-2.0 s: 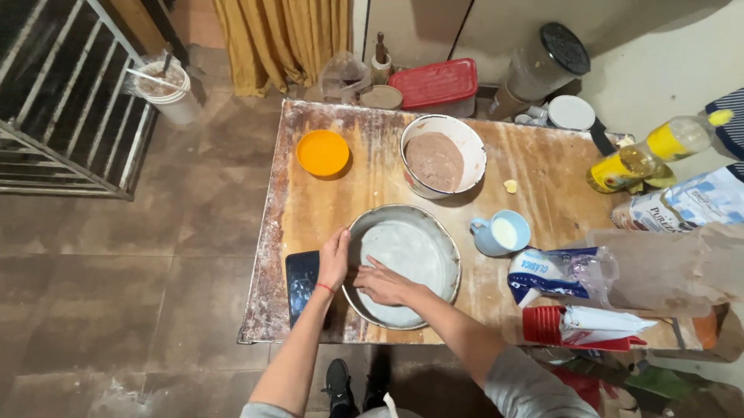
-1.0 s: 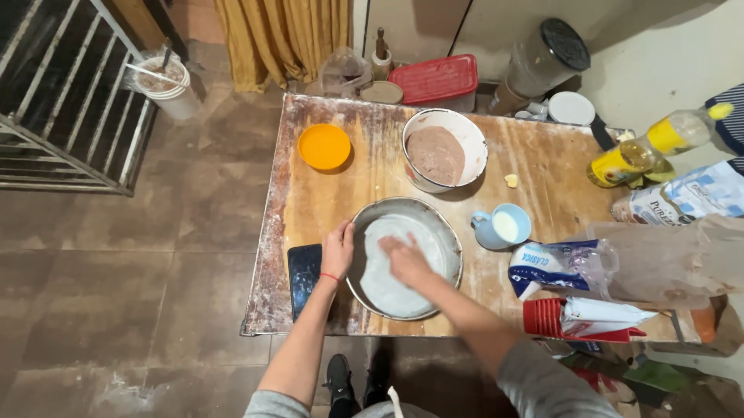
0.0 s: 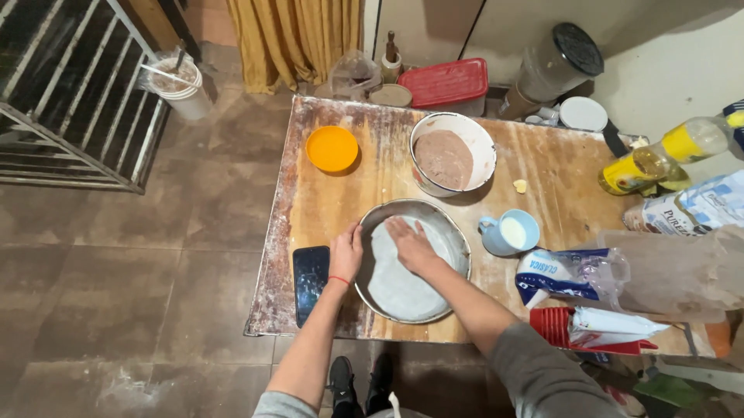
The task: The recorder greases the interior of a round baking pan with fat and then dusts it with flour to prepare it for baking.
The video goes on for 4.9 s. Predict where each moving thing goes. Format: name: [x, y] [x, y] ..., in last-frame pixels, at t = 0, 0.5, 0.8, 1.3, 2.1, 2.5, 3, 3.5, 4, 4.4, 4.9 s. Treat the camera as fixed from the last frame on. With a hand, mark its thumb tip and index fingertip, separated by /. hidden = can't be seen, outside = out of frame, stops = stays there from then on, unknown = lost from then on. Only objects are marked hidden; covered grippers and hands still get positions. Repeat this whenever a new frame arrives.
round metal baking pan: [412, 261] [413, 261] [413, 263] [414, 258] [413, 258] [415, 254] [417, 256] [415, 257] [413, 255] [405, 266] [406, 282]
left hand: [359, 227]/[361, 224] [360, 227]/[362, 222] [362, 228]/[364, 222] [361, 227]/[363, 219] [361, 226]/[362, 220] [362, 227]/[363, 221] [365, 229]/[366, 221] [363, 227]/[363, 219] [361, 225]/[363, 218] [352, 277]/[330, 253] [383, 224]/[388, 218]
right hand: [406, 249]/[388, 222] [418, 281]/[390, 263] [392, 241]/[406, 216] [418, 308]/[400, 313] [405, 269]/[433, 254] [390, 250]/[413, 230] [397, 244]/[421, 224] [389, 294]/[373, 287] [412, 262]/[427, 264] [409, 279]/[422, 264] [394, 266]/[380, 252]

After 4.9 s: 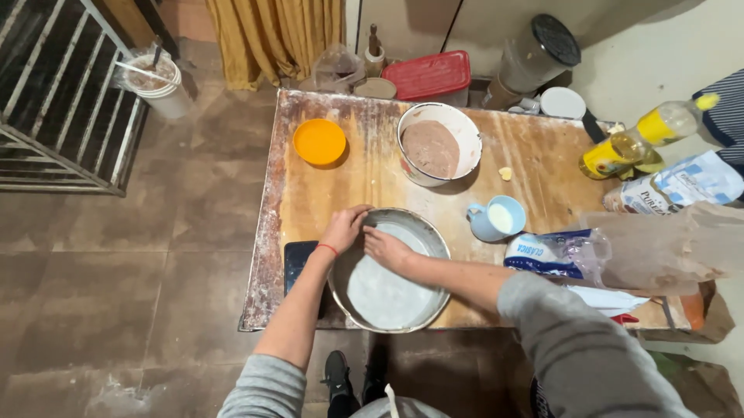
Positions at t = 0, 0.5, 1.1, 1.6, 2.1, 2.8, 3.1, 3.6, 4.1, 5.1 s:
round metal baking pan: [389, 269] [396, 264] [398, 259] [397, 254] [400, 250] [403, 249] [402, 245] [403, 252] [405, 250] [530, 322]
left hand: [365, 213]/[370, 208] [357, 218]/[363, 209] [345, 225]/[347, 218] [347, 217]/[348, 204] [350, 216]/[353, 204] [351, 219]/[352, 206] [350, 220]/[353, 205] [350, 225]/[356, 207] [353, 219]/[355, 208] [487, 311]/[478, 254]
right hand: [378, 256]/[364, 242] [430, 281]/[426, 266] [360, 284]/[360, 288] [397, 224]/[408, 215] [364, 284]/[358, 294] [366, 252]/[368, 221] [380, 267]/[361, 257] [462, 253]/[462, 251] [414, 314]/[386, 300] [573, 376]/[602, 345]

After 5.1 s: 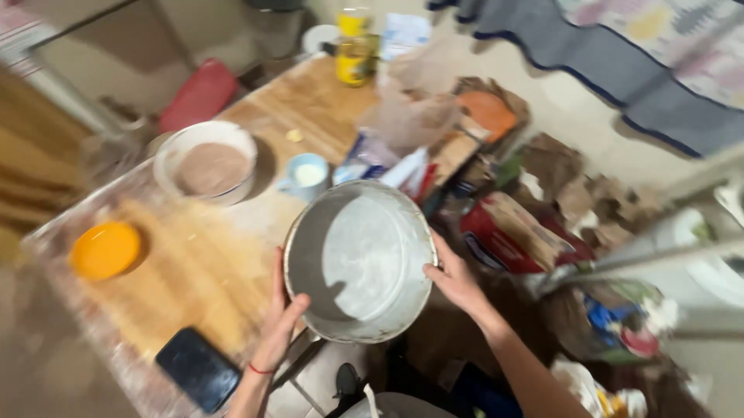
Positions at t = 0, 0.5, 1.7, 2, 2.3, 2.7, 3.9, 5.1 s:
round metal baking pan: [359, 261] [502, 210] [476, 145] [476, 137] [473, 144] [510, 148] [558, 123] [678, 27]
left hand: [303, 292]/[280, 248] [453, 217]/[450, 209] [455, 154]/[448, 155] [458, 146]/[446, 146] [454, 153]/[444, 156] [493, 153]/[468, 143] [514, 128]/[533, 132] [559, 16]/[535, 11]
right hand: [424, 267]/[426, 227] [617, 265]/[604, 254] [508, 223]/[497, 229] [495, 212]/[487, 217] [494, 206]/[488, 210] [535, 203]/[530, 207] [628, 98]/[621, 103] outside

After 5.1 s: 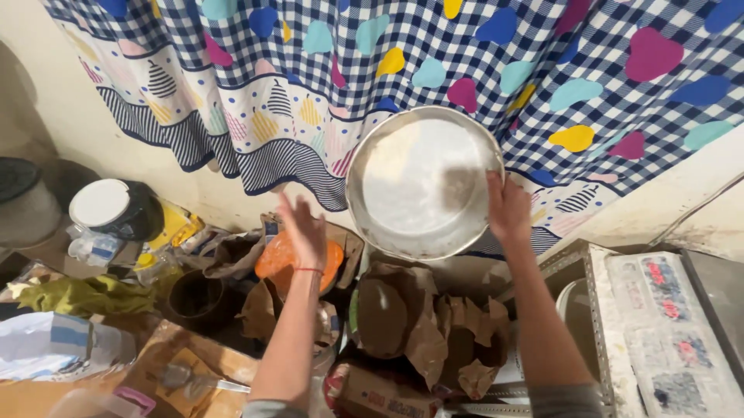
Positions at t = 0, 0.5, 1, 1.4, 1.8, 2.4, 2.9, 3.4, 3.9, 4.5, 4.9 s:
round metal baking pan: [424, 183] [389, 176] [402, 182] [389, 168] [378, 169] [397, 181] [388, 177] [395, 198] [403, 187] [389, 188] [400, 181]
left hand: [296, 206]/[291, 185] [330, 207]/[326, 202] [324, 173]/[294, 117] [290, 180]/[311, 160] [303, 184]/[295, 156] [241, 180]/[247, 156] [317, 206]/[334, 197] [342, 199]/[323, 153] [302, 179]/[316, 157] [353, 197]/[330, 144] [308, 175]/[321, 159]
right hand: [488, 174]/[486, 177] [457, 184]/[460, 188] [459, 167]/[467, 182] [437, 192]/[437, 201] [423, 208]/[419, 197] [446, 200]/[450, 214] [418, 216]/[425, 206] [449, 196]/[457, 174] [440, 216]/[440, 211] [434, 196]/[443, 186] [432, 217]/[437, 216]

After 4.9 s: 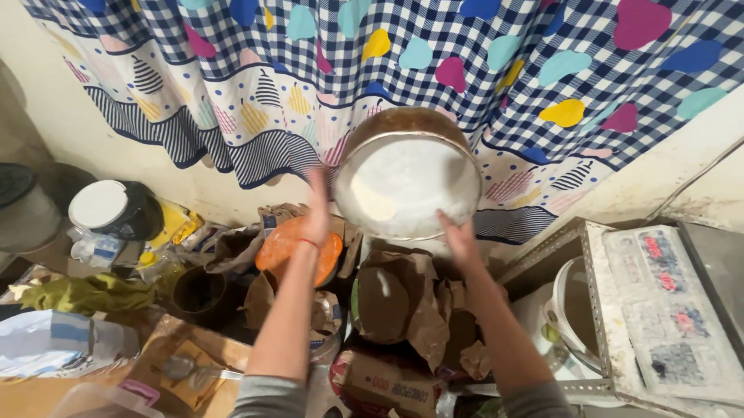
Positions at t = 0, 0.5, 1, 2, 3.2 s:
round metal baking pan: [407, 175] [404, 187] [428, 201] [435, 211] [356, 168]
left hand: [312, 171]/[325, 155] [368, 187]/[347, 142] [400, 216]/[379, 151] [356, 177]/[356, 166] [277, 171]/[282, 158]
right hand: [439, 213]/[445, 211] [455, 216]/[456, 196] [482, 232]/[487, 195] [476, 236]/[504, 207] [407, 203]/[402, 201]

